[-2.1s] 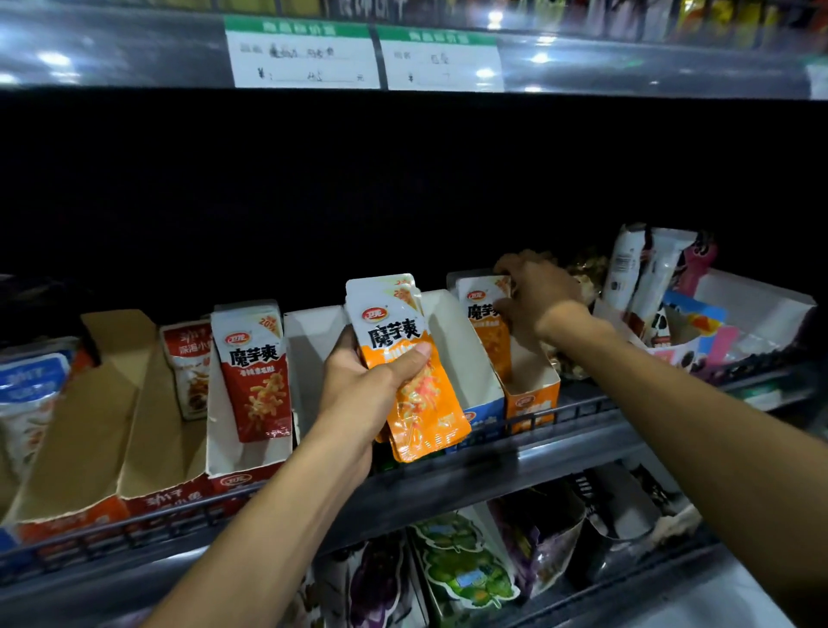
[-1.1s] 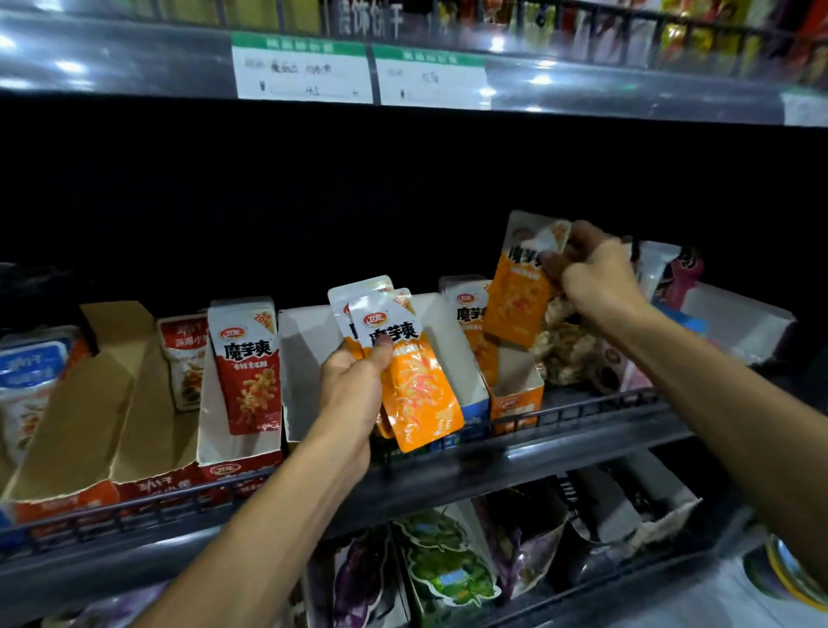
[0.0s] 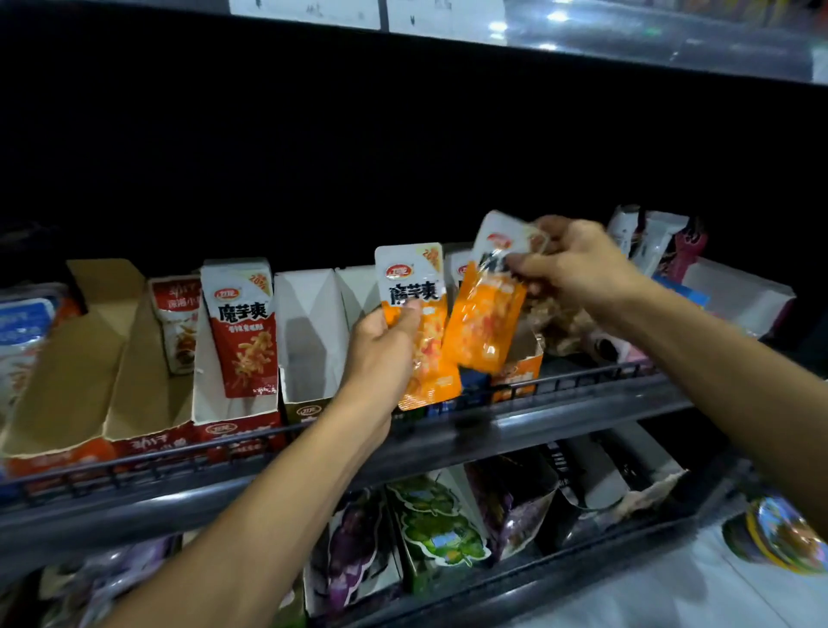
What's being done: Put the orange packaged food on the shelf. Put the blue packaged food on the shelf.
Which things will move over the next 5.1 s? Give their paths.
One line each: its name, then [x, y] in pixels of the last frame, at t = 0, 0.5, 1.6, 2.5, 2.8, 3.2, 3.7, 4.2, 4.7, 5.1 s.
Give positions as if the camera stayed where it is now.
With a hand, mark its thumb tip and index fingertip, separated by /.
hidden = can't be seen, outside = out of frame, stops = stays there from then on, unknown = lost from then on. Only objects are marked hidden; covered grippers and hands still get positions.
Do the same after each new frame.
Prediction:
orange snack packet: [492, 294] [483, 300] [468, 280] hidden hidden hidden hidden hidden hidden hidden
orange snack packet: [419, 326] [403, 332] [521, 255] [481, 297] [481, 297] [481, 297] hidden hidden hidden hidden
left hand: [416, 298]/[427, 313] [399, 352]/[406, 324] [493, 410]/[494, 344] [480, 406]/[491, 333] [434, 432]/[396, 343] outside outside outside outside outside
right hand: [509, 259]/[511, 242] [494, 264]/[492, 251] [541, 234]/[541, 209] [496, 304]/[515, 251] [494, 384]/[543, 305] outside outside outside outside outside

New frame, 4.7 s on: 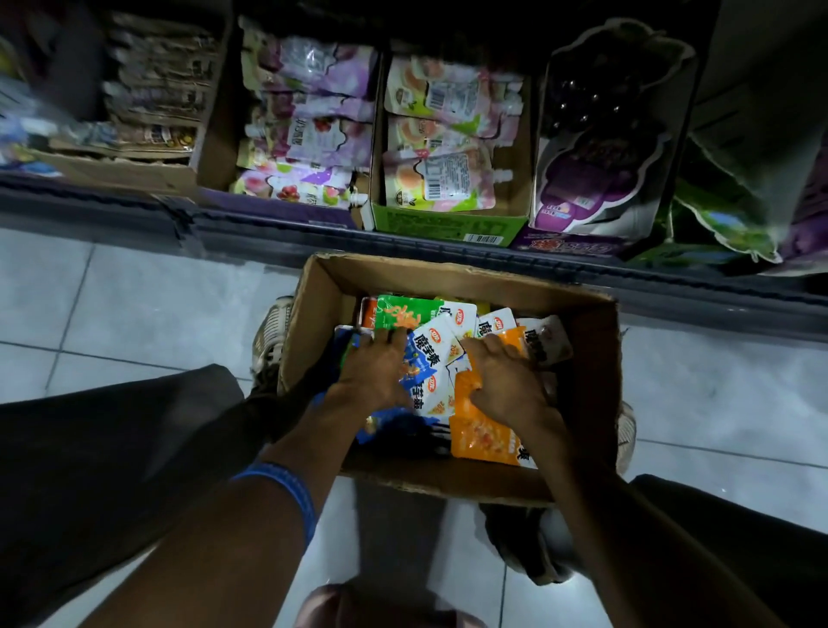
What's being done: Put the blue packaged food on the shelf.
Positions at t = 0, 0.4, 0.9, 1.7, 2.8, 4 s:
left hand: [413, 406]/[403, 329] [417, 428]/[413, 363] [392, 422]/[408, 333] [396, 429]/[393, 359] [429, 383]/[422, 346] [454, 441]/[445, 383]
right hand: [478, 390]/[466, 340] [485, 393]/[477, 369] [484, 394]/[476, 370] [436, 381]/[435, 370] [517, 314]/[483, 323] [458, 321]/[462, 301]

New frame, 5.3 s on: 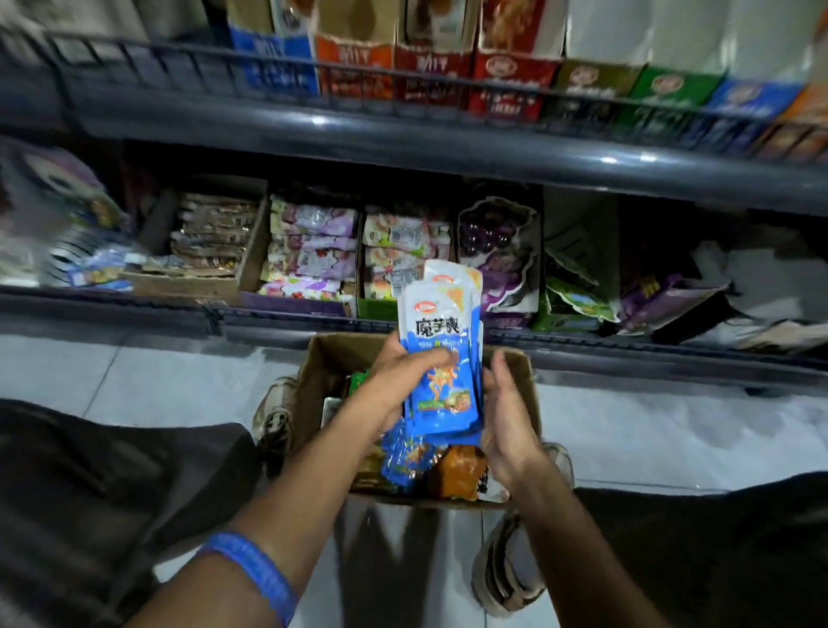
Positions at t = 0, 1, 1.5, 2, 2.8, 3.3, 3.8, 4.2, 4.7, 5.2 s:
blue snack packet: hidden [529, 68] [522, 100] outside outside outside outside outside hidden hidden
blue snack packet: [439, 359] [434, 115] [414, 77] [471, 29] outside outside outside outside outside outside
blue snack packet: hidden hidden hidden hidden hidden hidden hidden [588, 45] outside outside
green snack packet: hidden hidden hidden hidden hidden hidden hidden [579, 106] [577, 68] [578, 82]
left hand: [455, 365]/[447, 341] [487, 111]/[474, 69] [454, 60]/[439, 41] [507, 16]/[497, 5] outside outside outside outside outside outside
right hand: [494, 351]/[452, 356] [506, 97]/[491, 93] [516, 70]/[518, 55] outside outside outside outside outside outside outside

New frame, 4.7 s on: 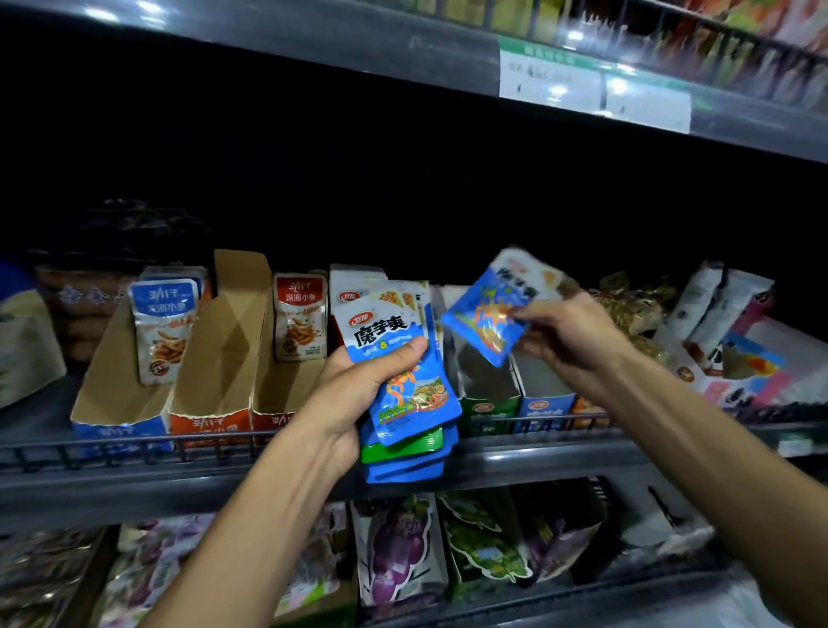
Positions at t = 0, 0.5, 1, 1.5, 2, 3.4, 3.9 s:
blue snack packet: [502, 306] [533, 265] [521, 267] [509, 305] [504, 302] hidden hidden
blue snack packet: [395, 366] [402, 372] [404, 374] [399, 377] [436, 396] [536, 283] [509, 310]
blue snack packet: hidden hidden hidden hidden hidden [402, 377] [418, 379]
green snack packet: [401, 444] [407, 449] [406, 455] [406, 459] [436, 486] [421, 447] [432, 459]
left hand: [430, 353]/[423, 343] [433, 356]/[423, 349] [436, 361]/[424, 350] [433, 365]/[423, 352] [475, 392]/[468, 362] [419, 356]/[408, 346] [437, 364]/[432, 359]
right hand: [517, 305]/[523, 280] [546, 259]/[554, 244] [531, 250]/[538, 229] [525, 279]/[534, 272] [453, 334]/[469, 342] [549, 267]/[552, 256] [541, 278]/[559, 264]

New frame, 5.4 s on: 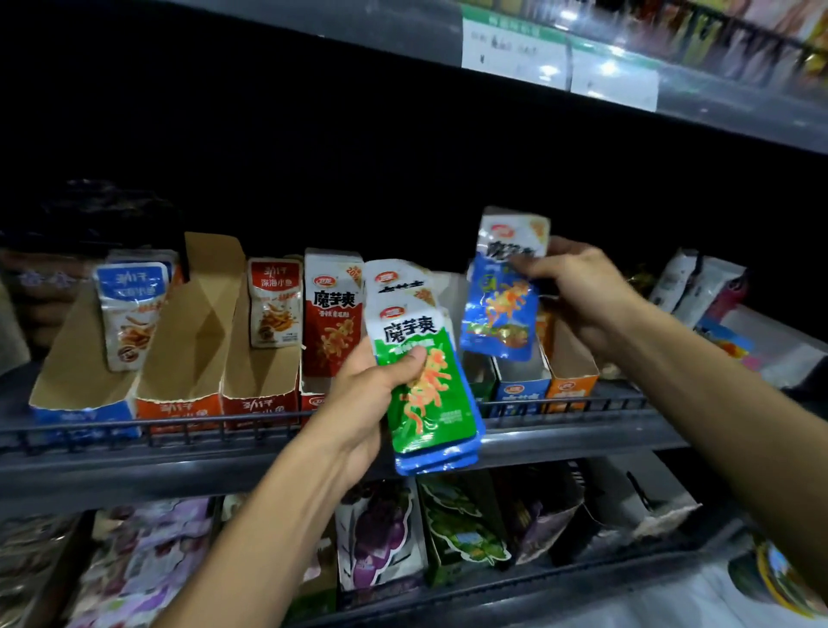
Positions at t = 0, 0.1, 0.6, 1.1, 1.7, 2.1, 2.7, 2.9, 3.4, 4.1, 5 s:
blue snack packet: [505, 285] [543, 260] [541, 244] [492, 303] [483, 294] stops
green snack packet: [419, 375] [402, 365] [401, 374] [412, 379] [422, 373] [473, 298] [453, 261] [443, 298] [434, 295] [435, 295] [439, 300]
blue snack packet: hidden hidden hidden hidden [410, 462] [385, 379] [356, 365] [357, 364] [370, 367] stops
left hand: [424, 355]/[423, 331] [408, 348]/[405, 328] [407, 353]/[404, 332] [420, 359]/[419, 340] [432, 361]/[427, 332] [381, 345]/[380, 324] [351, 332]/[344, 321] [354, 331]/[344, 320] [372, 333]/[368, 322] [381, 334]/[377, 325] [382, 334]/[380, 325]
right hand: [519, 263]/[516, 247] [553, 247]/[555, 229] [550, 245]/[557, 228] [506, 275]/[518, 253] [419, 337]/[430, 342] [483, 280]/[483, 271] [461, 254]/[468, 236] [453, 262]/[454, 245] [458, 254]/[463, 251] [458, 302]/[436, 263] [452, 268]/[449, 269]

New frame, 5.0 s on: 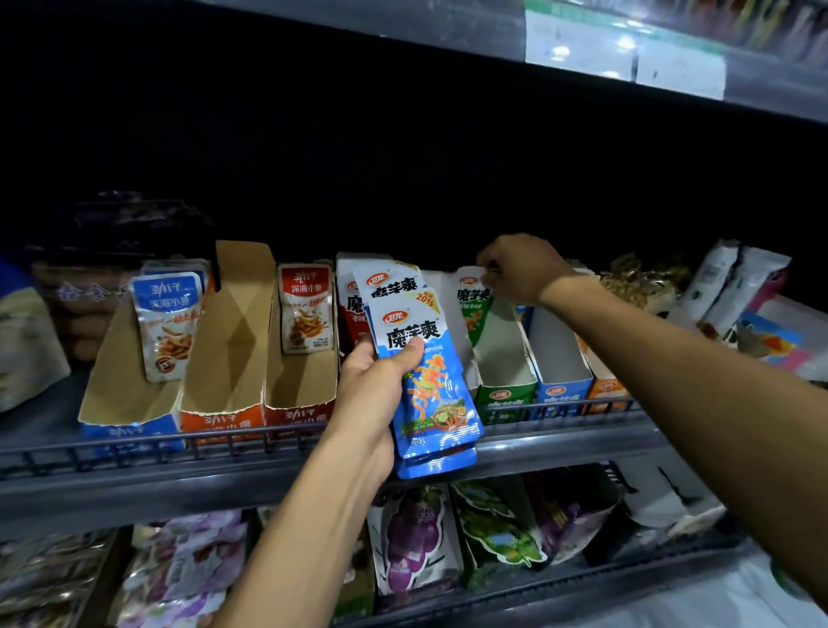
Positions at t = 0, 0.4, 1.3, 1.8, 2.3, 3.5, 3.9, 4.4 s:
blue snack packet: [422, 375] [422, 373] [480, 358] [565, 261] [525, 305] hidden hidden hidden
blue snack packet: hidden hidden [392, 327] [422, 328] [438, 333] [526, 309] [526, 308] hidden
blue snack packet: hidden hidden [437, 402] [445, 406] [447, 417] [437, 378] [448, 372] [492, 359]
blue snack packet: hidden hidden [438, 461] [445, 466] [439, 479] [442, 465] [453, 464] [464, 427]
left hand: [425, 340]/[421, 331] [423, 341]/[418, 332] [431, 352]/[435, 333] [446, 359]/[447, 347] [461, 364]/[461, 348] [453, 355]/[444, 342] [465, 354]/[457, 342] [476, 370]/[482, 348]
right hand: [485, 268]/[481, 269] [476, 261]/[474, 251] [476, 350]/[473, 324] [574, 268]/[581, 246] [535, 268]/[552, 245] [547, 277]/[544, 266] [527, 281]/[536, 276] [511, 320]/[516, 317]

